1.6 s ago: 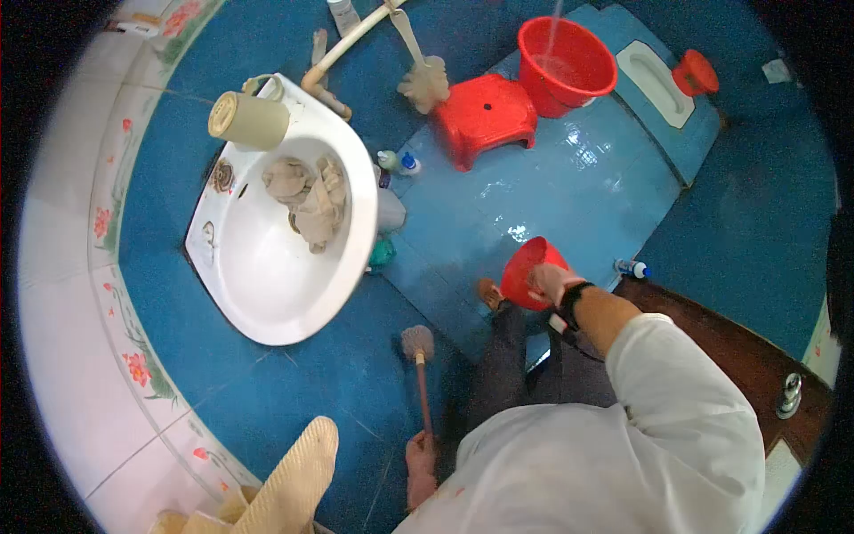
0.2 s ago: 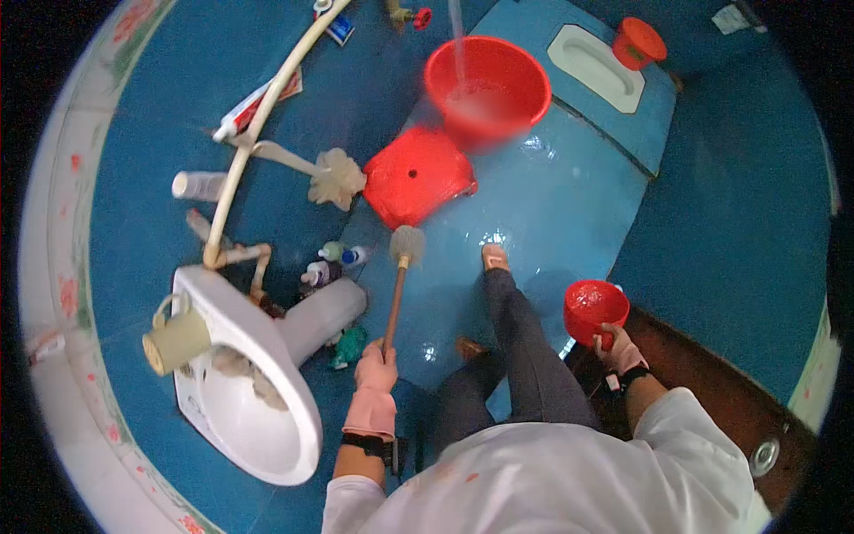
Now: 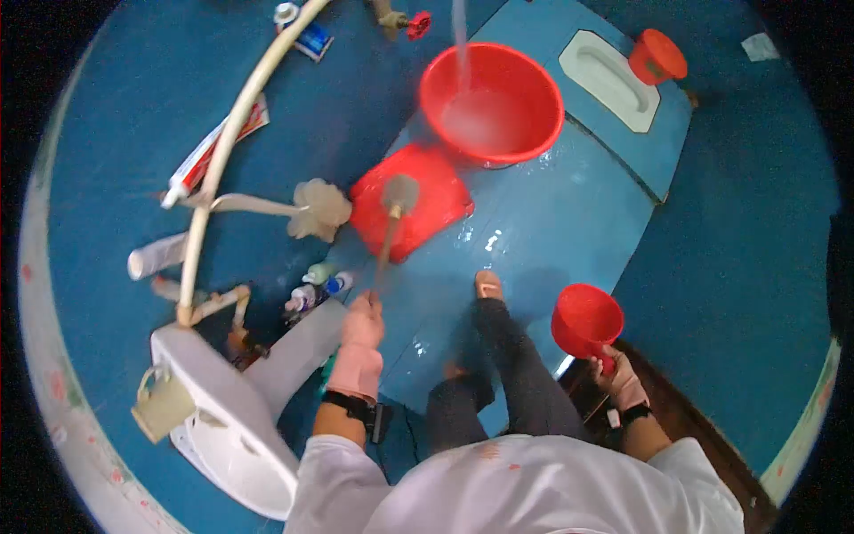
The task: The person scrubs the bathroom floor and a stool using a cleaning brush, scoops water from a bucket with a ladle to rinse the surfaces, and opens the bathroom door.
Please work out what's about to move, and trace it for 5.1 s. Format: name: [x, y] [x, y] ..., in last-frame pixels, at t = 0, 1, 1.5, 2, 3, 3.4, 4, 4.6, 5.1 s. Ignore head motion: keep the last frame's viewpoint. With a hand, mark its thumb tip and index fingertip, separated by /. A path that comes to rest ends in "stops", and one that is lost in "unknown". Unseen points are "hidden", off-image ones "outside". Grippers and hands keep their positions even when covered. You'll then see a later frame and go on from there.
long-handled cleaning brush: [388, 240] [414, 263] [411, 296] [514, 275] [438, 264] [428, 311] [383, 470] [400, 471] [432, 381]
red plastic water ladle: [588, 323] [582, 270] [576, 236] [633, 199] [605, 235] [591, 257] [643, 404] [664, 388] [671, 278]
red plastic stool: [411, 203] [453, 282] [379, 333] stops
left hand: [378, 300]/[370, 293] [413, 312]/[409, 307] [408, 346]/[401, 333] [489, 319]/[480, 316] [430, 325]/[426, 322] [418, 382]/[410, 365] [389, 514]/[378, 500] [400, 512]/[387, 499] [415, 456]/[399, 442]
right hand: [606, 348]/[596, 348] [602, 291]/[595, 296] [579, 253]/[578, 255] [618, 239]/[625, 240] [611, 270]/[613, 278] [612, 303]/[617, 307] [654, 426]/[656, 428] [672, 416]/[673, 418] [684, 321]/[685, 324]

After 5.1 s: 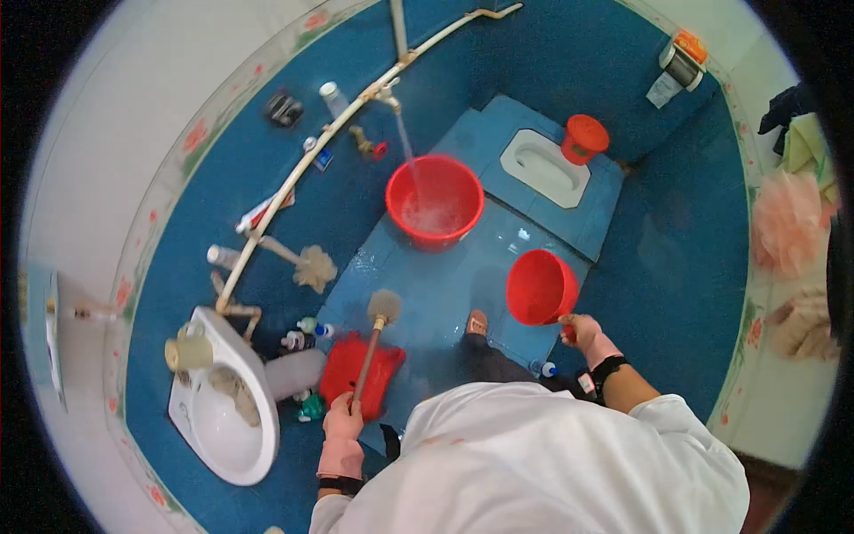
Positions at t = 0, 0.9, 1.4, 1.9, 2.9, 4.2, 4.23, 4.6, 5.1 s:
long-handled cleaning brush: [371, 350] [368, 303] [352, 287] [362, 268] [335, 268] [336, 277] [337, 277] [347, 265] [340, 269]
red plastic water ladle: [540, 288] [464, 187] [446, 194] [444, 185] [491, 68] [518, 55] [517, 63] [508, 193] [509, 28]
left hand: [357, 402]/[348, 394] [348, 333]/[341, 336] [324, 314]/[326, 315] [332, 292]/[334, 290] [321, 296]/[320, 291] [333, 284]/[331, 283] [333, 285]/[331, 284] [330, 292]/[328, 291] [341, 280]/[338, 281]
right hand: [561, 317]/[564, 320] [479, 219]/[485, 219] [455, 211]/[457, 213] [466, 208]/[463, 215] [500, 94]/[496, 99] [537, 77]/[531, 84] [538, 86]/[532, 93] [523, 196]/[524, 203] [523, 37]/[525, 43]

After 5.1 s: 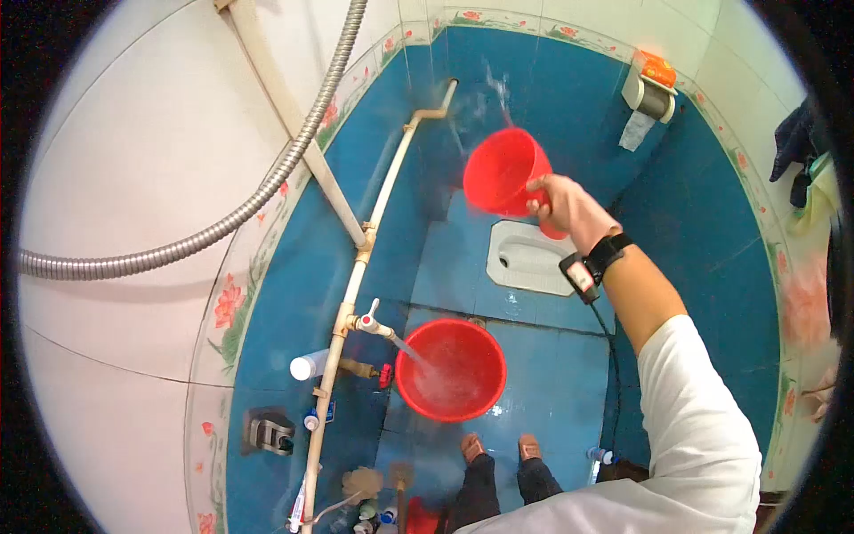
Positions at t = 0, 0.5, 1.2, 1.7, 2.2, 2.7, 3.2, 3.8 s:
long-handled cleaning brush: [400, 501] [406, 499] [410, 517] [412, 515] [346, 414] [335, 382] [331, 406] [328, 387]
red plastic water ladle: [506, 174] [496, 304] [449, 362] [467, 368] [493, 330] [434, 305] [364, 288] [368, 306]
left hand: [409, 514]/[404, 510] [406, 527]/[401, 524] outside outside [367, 505]/[349, 485] [341, 450]/[330, 433] [338, 476]/[331, 461] [331, 449]/[328, 433]
right hand: [530, 186]/[534, 194] [545, 325]/[542, 334] [468, 385]/[471, 377] [509, 389]/[507, 391] [565, 362]/[548, 371] [526, 312]/[502, 338] [418, 291]/[419, 289] [410, 308]/[414, 302]

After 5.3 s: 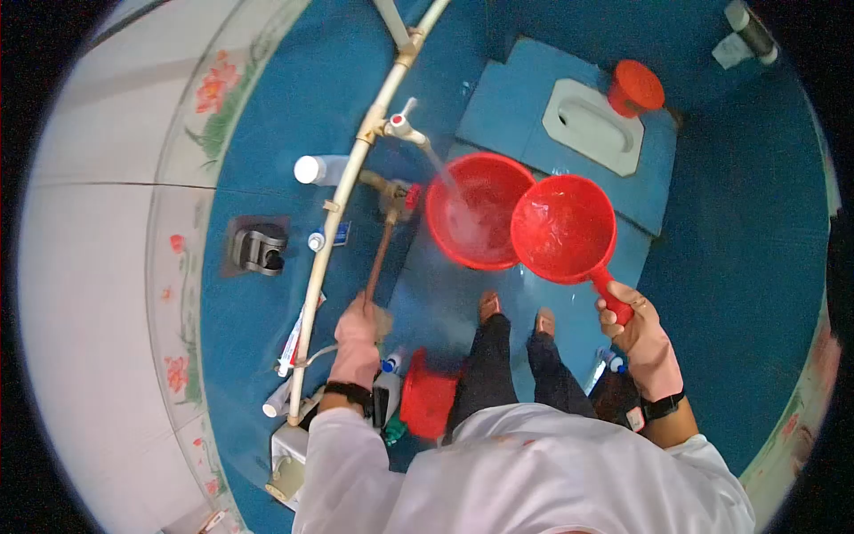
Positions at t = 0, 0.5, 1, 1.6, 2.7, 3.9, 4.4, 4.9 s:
long-handled cleaning brush: [383, 247] [384, 261] [380, 266] [379, 264] [374, 267] [403, 298] [405, 308] [413, 311]
red plastic water ladle: [564, 231] [548, 243] [553, 251] [546, 254] [558, 239] [499, 85] [563, 178] [532, 193]
left hand: [369, 304]/[361, 295] [370, 317]/[363, 308] [370, 338]/[366, 326] [375, 332]/[369, 322] [363, 336]/[358, 328] [383, 356]/[377, 350] [398, 356]/[392, 355] [403, 359]/[398, 358]
right hand: [618, 286]/[608, 290] [598, 286]/[585, 295] [600, 293]/[594, 299] [597, 297]/[590, 303] [610, 293]/[602, 305] [518, 131]/[516, 132] [573, 209]/[571, 214] [530, 239]/[543, 218]

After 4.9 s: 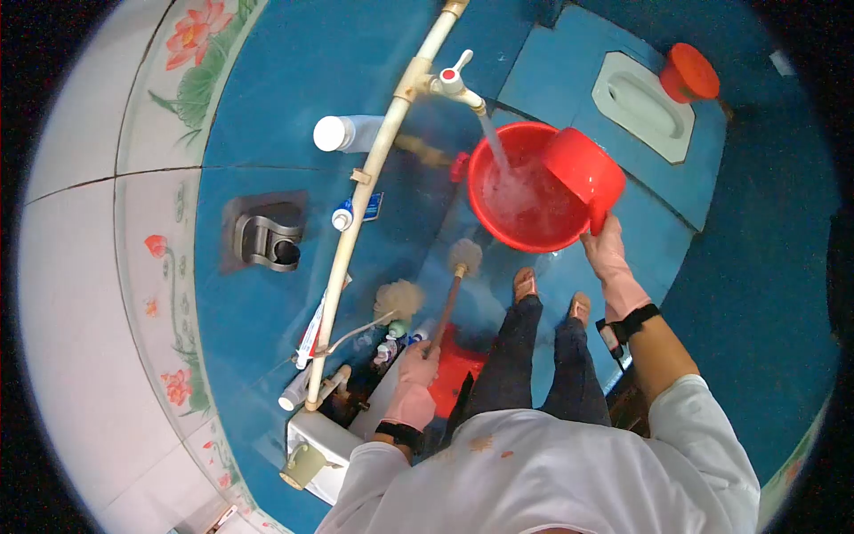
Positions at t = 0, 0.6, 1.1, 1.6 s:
long-handled cleaning brush: [450, 296] [468, 302] [520, 312] [602, 300]
red plastic water ladle: [584, 172] [546, 204] [545, 193] [545, 193]
brown wooden bathroom door: [627, 400] [627, 400] [627, 400] outside
left hand: [435, 351]/[430, 347] [441, 346]/[436, 344] [485, 337]/[466, 329] [563, 305]/[554, 292]
right hand: [588, 228]/[604, 206] [576, 266]/[575, 271] outside outside

